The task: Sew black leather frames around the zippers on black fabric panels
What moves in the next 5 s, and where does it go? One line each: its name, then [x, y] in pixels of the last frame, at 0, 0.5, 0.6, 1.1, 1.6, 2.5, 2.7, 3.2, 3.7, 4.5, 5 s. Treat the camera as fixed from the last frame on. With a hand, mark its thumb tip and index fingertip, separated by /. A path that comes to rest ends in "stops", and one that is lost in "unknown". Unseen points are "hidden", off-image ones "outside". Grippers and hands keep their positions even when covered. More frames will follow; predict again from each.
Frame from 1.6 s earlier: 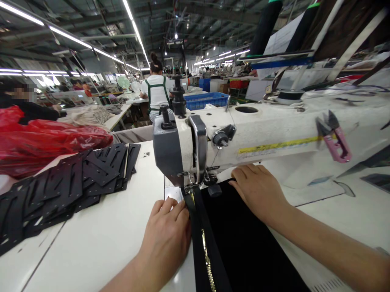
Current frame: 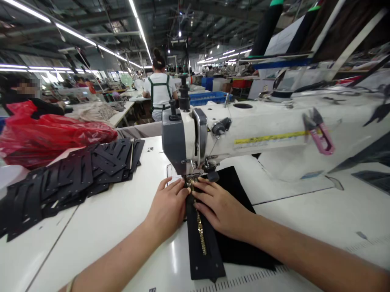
black fabric panel with zipper and leather frame: [224, 235] [230, 203] [230, 199] [226, 219] [230, 212] [226, 193] [224, 185] [225, 181] [207, 200] [223, 179] [221, 181]
left hand: [182, 199]/[192, 193] [183, 213]/[195, 205] [184, 213]/[195, 206] [188, 231]/[198, 219] [197, 231]/[202, 215] [190, 205]/[196, 200] [189, 195]/[193, 195] [187, 194]/[191, 197] [188, 203]/[195, 198] [188, 198]/[193, 199] [189, 198]/[194, 197]
right hand: [198, 204]/[189, 196] [202, 216]/[196, 212] [200, 216]/[197, 211] [211, 281]/[201, 252] [205, 256]/[199, 245] [201, 200]/[192, 187] [198, 193]/[190, 185] [197, 185]/[190, 182] unknown

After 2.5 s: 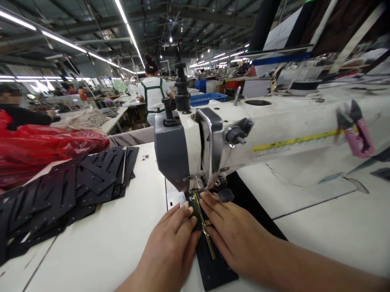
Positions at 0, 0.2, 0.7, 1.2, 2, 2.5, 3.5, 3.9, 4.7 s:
black fabric panel with zipper and leather frame: [241, 211] [236, 201] [236, 194] [217, 221] [235, 194] [232, 196] [232, 189] [235, 188] [236, 185]
left hand: [197, 230]/[203, 222] [195, 215]/[199, 214] [192, 214]/[196, 216] [194, 227]/[201, 218] [194, 220]/[199, 219] [195, 222]/[201, 218] [191, 219]/[196, 212] [189, 209]/[193, 208] [189, 207]/[192, 207]
right hand: [210, 223]/[196, 204] [206, 212]/[194, 202] [203, 201]/[193, 197] unknown

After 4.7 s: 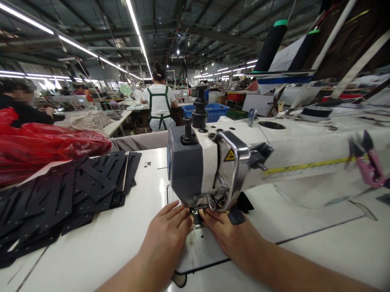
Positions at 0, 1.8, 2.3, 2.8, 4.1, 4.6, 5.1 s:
black fabric panel with zipper and leather frame: [243, 203] [263, 239] [251, 244] [261, 269] [247, 277] [237, 269] [239, 271]
left hand: [194, 223]/[196, 224] [188, 267]/[205, 267] outside/[272, 281] [197, 247]/[200, 234] [192, 225]/[198, 223] [191, 220]/[195, 224] [190, 225]/[198, 225]

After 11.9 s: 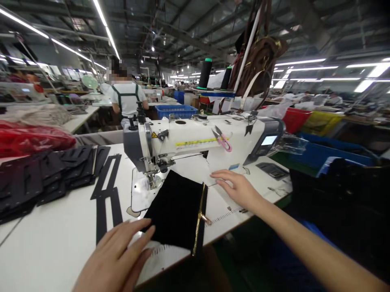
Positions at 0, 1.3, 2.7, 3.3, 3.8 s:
black fabric panel with gold zipper: [178, 211] [178, 221] [180, 227] [181, 225] [177, 219]
black leather zipper frame: [108, 213] [108, 213] [108, 213] [109, 241] [126, 237]
left hand: [155, 246]/[167, 226] [155, 261]/[162, 205] [167, 242]/[163, 195] [123, 289]/[121, 230] [106, 251]/[126, 232]
right hand: [218, 181]/[209, 178] [181, 183]/[188, 188] [169, 204]/[163, 187] [160, 214]/[154, 195] [161, 208]/[152, 193]

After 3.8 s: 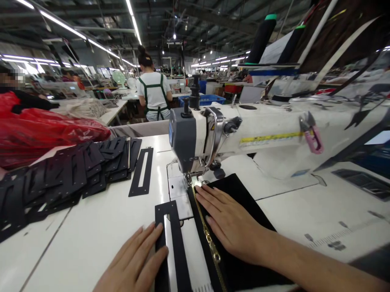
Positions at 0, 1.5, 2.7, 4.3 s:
black fabric panel with gold zipper: [235, 239] [239, 206] [234, 197] [233, 210]
black leather zipper frame: [171, 251] [203, 232] [203, 213] [202, 222]
left hand: [150, 265]/[172, 245] [189, 219]/[199, 207] [196, 197]/[199, 190] [189, 205]/[199, 197]
right hand: [209, 218]/[195, 196] [211, 224]/[200, 195] [212, 209]/[194, 190] unknown

